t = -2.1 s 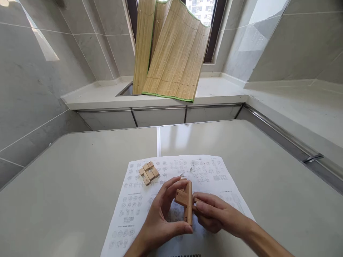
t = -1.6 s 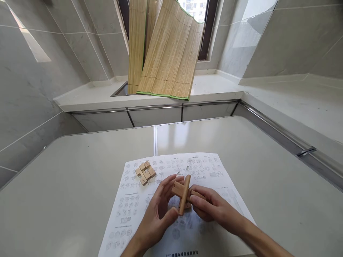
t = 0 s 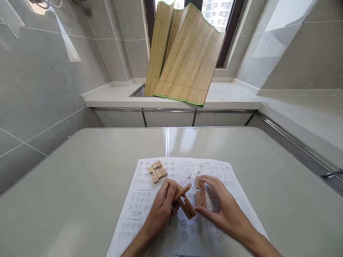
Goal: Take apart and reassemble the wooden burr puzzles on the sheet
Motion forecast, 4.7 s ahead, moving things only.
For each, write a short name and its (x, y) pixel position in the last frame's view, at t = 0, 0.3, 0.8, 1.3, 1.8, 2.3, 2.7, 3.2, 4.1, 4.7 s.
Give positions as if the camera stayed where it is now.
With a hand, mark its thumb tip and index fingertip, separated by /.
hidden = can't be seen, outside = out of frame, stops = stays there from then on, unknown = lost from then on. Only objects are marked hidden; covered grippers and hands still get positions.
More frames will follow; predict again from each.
dark wooden slat with side notch: (200, 193) (203, 190) (203, 192) (195, 203) (196, 200) (215, 174) (224, 170) (226, 168) stops
dark wooden slat with closed slot: (182, 193) (193, 195) (195, 196) (199, 199) (199, 198) (215, 174) (226, 171) stops
dark wooden slat with side notch: (187, 207) (196, 207) (198, 205) (198, 206) (196, 201) (215, 174) (225, 171) (226, 169) stops
light wooden notched block: (153, 174) (153, 174) (153, 174) (153, 174) (153, 174) (153, 174) (155, 176) (154, 177) (180, 206) (177, 194)
light wooden notched block: (158, 171) (158, 171) (158, 171) (158, 171) (158, 171) (158, 171) (159, 173) (159, 175) (187, 206) (187, 206)
light wooden notched block: (162, 169) (162, 169) (162, 169) (162, 169) (162, 169) (162, 169) (163, 171) (163, 172) (194, 206) (200, 198)
left hand: (178, 183)/(179, 196) (189, 193)/(189, 199) (189, 196)/(192, 199) (187, 197)/(189, 197) (187, 194)/(190, 196) (167, 180)/(163, 168) (164, 180)/(157, 162) (165, 178)/(159, 162) (181, 224)/(183, 194) (183, 209)/(178, 186)
right hand: (198, 207)/(198, 181) (210, 201)/(201, 180) (208, 209)/(198, 181) (192, 225)/(192, 186) (193, 221)/(196, 185) (209, 183)/(218, 167) (218, 173)/(230, 162) (223, 170)/(235, 161) (199, 221)/(191, 192) (201, 211)/(199, 186)

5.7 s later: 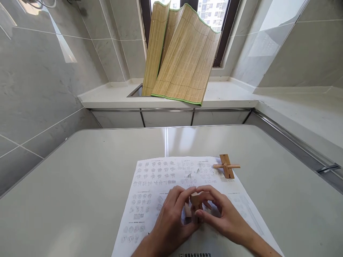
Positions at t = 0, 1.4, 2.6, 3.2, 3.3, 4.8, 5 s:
light wooden notched block: (188, 211) (188, 196) (190, 199) (190, 198) (192, 201) (188, 186) (170, 174)
light wooden notched block: (197, 203) (211, 192) (198, 197) (187, 201) (191, 206) (181, 189) (166, 177)
left hand: (195, 215)/(195, 187) (191, 215)/(185, 190) (194, 215)/(191, 184) (192, 215)/(187, 183) (195, 222)/(191, 187) (180, 188)/(185, 185) (165, 175)/(171, 174)
right hand: (196, 211)/(193, 194) (211, 185)/(203, 179) (203, 198)/(195, 191) (201, 208)/(197, 200) (204, 202)/(194, 198) (198, 203)/(197, 199) (199, 195)/(198, 197)

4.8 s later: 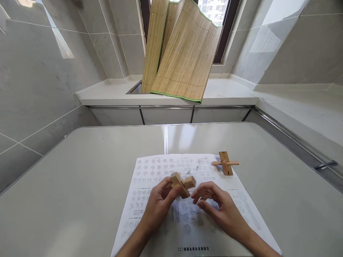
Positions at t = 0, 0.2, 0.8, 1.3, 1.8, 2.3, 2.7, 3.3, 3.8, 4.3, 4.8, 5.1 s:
light wooden notched block: (177, 182) (177, 182) (185, 179) (198, 178) (203, 182) (195, 182) (195, 172) (190, 186) (184, 182) (185, 185) (184, 189) (182, 190)
light wooden notched block: (186, 183) (169, 171) (173, 176) (173, 184) (176, 187) (179, 191) (179, 187) (178, 186) (177, 186) (180, 190) (181, 193) (182, 194)
light wooden notched block: (180, 186) (165, 174) (166, 177) (169, 177) (173, 180) (177, 185) (176, 181) (175, 180) (173, 182) (177, 184) (178, 189) (180, 189)
left hand: (179, 185)/(184, 182) (164, 173)/(170, 171) (168, 174)/(171, 170) (168, 175)/(174, 172) (173, 180)/(179, 175) (176, 183)/(184, 180) (175, 181)/(180, 176) (173, 181)/(178, 174) (176, 186)/(175, 170) (178, 191)/(177, 176) (183, 196)/(181, 178) (189, 205)/(184, 177)
right hand: (196, 200)/(196, 195) (198, 192)/(196, 194) (185, 187)/(186, 168) (209, 168)/(191, 174) (207, 170)/(204, 191) (198, 177)/(195, 189) (200, 170)/(192, 179) (196, 177)/(196, 181) (189, 185)/(185, 178) (189, 190)/(187, 184) (187, 192)/(185, 186) (188, 191)/(186, 187)

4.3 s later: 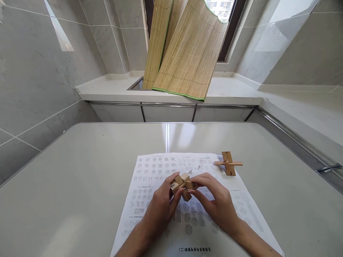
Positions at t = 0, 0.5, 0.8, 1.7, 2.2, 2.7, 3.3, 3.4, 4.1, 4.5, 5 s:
light wooden notched block: (190, 185) (188, 188) (186, 189) (189, 198) (189, 175) (206, 160) (207, 155) stops
light wooden notched block: (183, 189) (184, 193) (185, 193) (189, 199) (189, 175) (206, 160) (207, 155) stops
light wooden notched block: (180, 183) (181, 188) (183, 189) (188, 198) (189, 175) (206, 160) (207, 155) stops
left hand: (181, 190)/(180, 175) (186, 195)/(184, 177) (192, 205)/(187, 176) (195, 221)/(192, 182) (185, 193)/(178, 168) (183, 187)/(182, 178) (176, 178)/(179, 194) stops
right hand: (192, 190)/(190, 184) (190, 192)/(188, 186) (191, 191)/(189, 186) (193, 185)/(195, 207) (196, 174)/(196, 189) (209, 160)/(207, 165) (194, 175)/(194, 181) (193, 176)/(194, 182) (192, 177)/(193, 186) stops

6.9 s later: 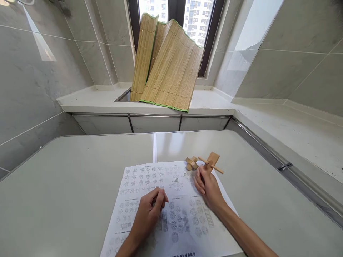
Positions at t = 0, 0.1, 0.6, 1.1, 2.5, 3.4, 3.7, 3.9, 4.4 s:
dark wooden slat with side notch: (211, 164) (201, 172) (167, 200) (170, 199) (169, 201) (166, 203) (163, 201) stops
dark wooden slat with closed slot: (211, 165) (201, 173) (165, 200) (169, 199) (169, 202) (169, 205) (165, 202) (165, 199) (171, 187)
dark wooden slat with side notch: (211, 164) (201, 172) (167, 200) (171, 198) (169, 202) (171, 203) (170, 201) (173, 200) (179, 188)
left hand: (165, 190)/(166, 206) (167, 193)/(168, 201) (172, 216)/(170, 184) (179, 216)/(166, 183) (180, 226)/(169, 184) (179, 228)/(170, 187) (174, 218)/(165, 183) (173, 215)/(165, 182) (163, 195)/(166, 189)
right hand: (199, 166)/(200, 182) (190, 176)/(194, 194) (171, 210)/(171, 217) (176, 191)/(175, 195) (177, 196)/(179, 201) (176, 204)/(170, 204) (177, 199)/(179, 205) (178, 196)/(179, 201) (182, 186)/(181, 186)

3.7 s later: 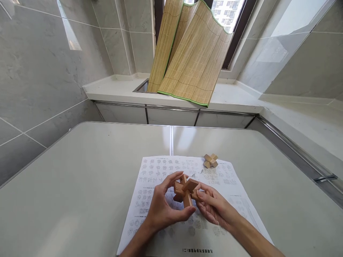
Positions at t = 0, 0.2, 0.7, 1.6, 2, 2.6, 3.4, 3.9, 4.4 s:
dark wooden slat with side notch: (181, 191) (179, 188) (183, 190) (154, 170) (152, 173) (152, 173) (149, 177) (151, 175) (149, 173)
dark wooden slat with closed slot: (186, 193) (187, 190) (192, 179) (187, 189) (188, 197) (139, 174) (142, 174) (143, 171) (140, 171)
dark wooden slat with side notch: (190, 192) (193, 191) (199, 181) (193, 188) (193, 195) (169, 194) (155, 185) (155, 179) (155, 176)
left hand: (194, 209)/(185, 174) (193, 207)/(185, 173) (185, 185)/(186, 179) (159, 168)/(157, 164) (199, 224)/(189, 175) (145, 188)/(144, 161) (149, 186)/(155, 163) (156, 184)/(154, 165) (175, 188)/(175, 176)
right hand: (197, 191)/(198, 198) (198, 189)/(197, 194) (203, 179)/(199, 179) (201, 190)/(195, 187) (200, 193)/(194, 192) (176, 182)/(173, 188) (161, 173)/(164, 169) (224, 170)/(223, 168) (211, 164)/(215, 164)

